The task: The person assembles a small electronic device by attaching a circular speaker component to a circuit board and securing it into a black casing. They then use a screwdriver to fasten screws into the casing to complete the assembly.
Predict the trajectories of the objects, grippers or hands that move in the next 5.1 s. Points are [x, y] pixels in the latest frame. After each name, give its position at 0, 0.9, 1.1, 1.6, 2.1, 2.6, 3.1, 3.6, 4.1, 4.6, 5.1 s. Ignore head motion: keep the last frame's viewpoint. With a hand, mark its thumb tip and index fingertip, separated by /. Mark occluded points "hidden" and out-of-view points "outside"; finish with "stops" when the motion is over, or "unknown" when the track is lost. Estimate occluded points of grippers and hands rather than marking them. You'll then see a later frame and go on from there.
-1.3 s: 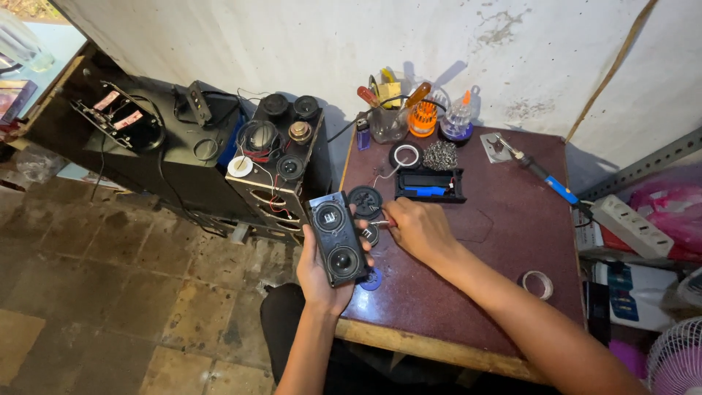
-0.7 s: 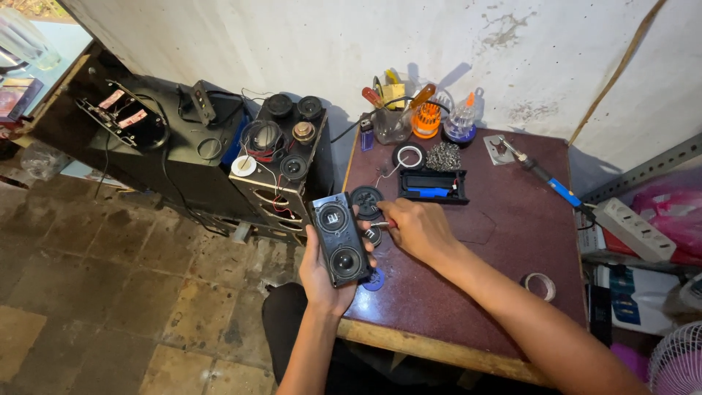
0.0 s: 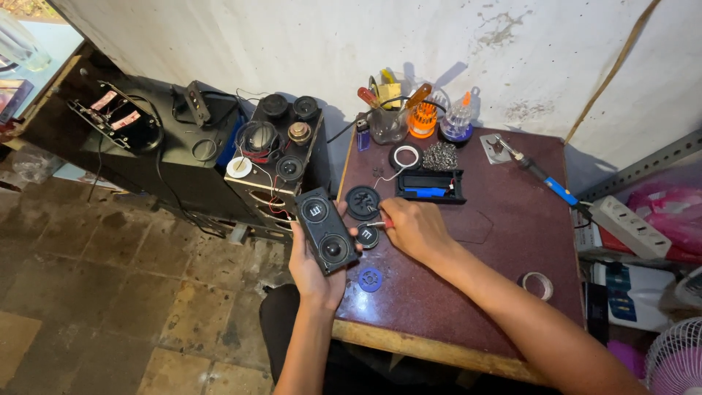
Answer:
black rectangular speaker casing: [325, 230] [371, 218] [419, 203] [448, 200] [445, 198] [448, 199] [451, 203] stops
small red-handled screwdriver: [386, 222] [472, 248] [492, 268] [508, 259] [505, 258] [503, 264] [501, 273] [501, 276] [546, 266] [539, 259] [520, 259]
left hand: [291, 221]/[334, 201] [336, 203]/[372, 183] [384, 187]/[417, 169] [418, 181]/[456, 172] [416, 180]/[454, 170] [421, 177]/[471, 173] [423, 177]/[478, 174] [423, 178]/[479, 176] [422, 177]/[481, 176] [421, 178]/[482, 177] [424, 182]/[475, 177]
right hand: [385, 221]/[390, 220] [441, 234]/[444, 231] [461, 243]/[463, 242] [481, 235]/[482, 235] [478, 233]/[478, 232] [474, 241]/[471, 232] [473, 247]/[470, 243] [472, 249]/[472, 246] [505, 247]/[508, 243] [495, 245]/[495, 240] [487, 245]/[483, 239]

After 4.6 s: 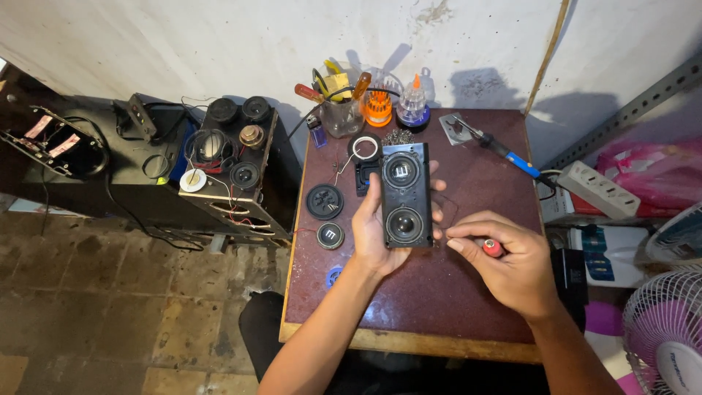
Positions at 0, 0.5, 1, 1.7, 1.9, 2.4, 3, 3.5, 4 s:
black rectangular speaker casing: [405, 195] [410, 194] [416, 196] [420, 199] [421, 200] [421, 198] stops
small red-handled screwdriver: [491, 247] [473, 249] [465, 244] [467, 235] [465, 237] [466, 239] [473, 232] [467, 231] [460, 234]
left hand: [371, 173]/[435, 165] [376, 177]/[429, 165] [383, 180]/[433, 173] stops
right hand: [448, 238]/[447, 233] [441, 238]/[434, 233] [436, 238]/[431, 231] [437, 239]/[436, 233] [437, 241]/[435, 236] [438, 244]/[433, 228] [466, 236]/[466, 231] [461, 236]/[461, 229] [461, 239]/[457, 239]

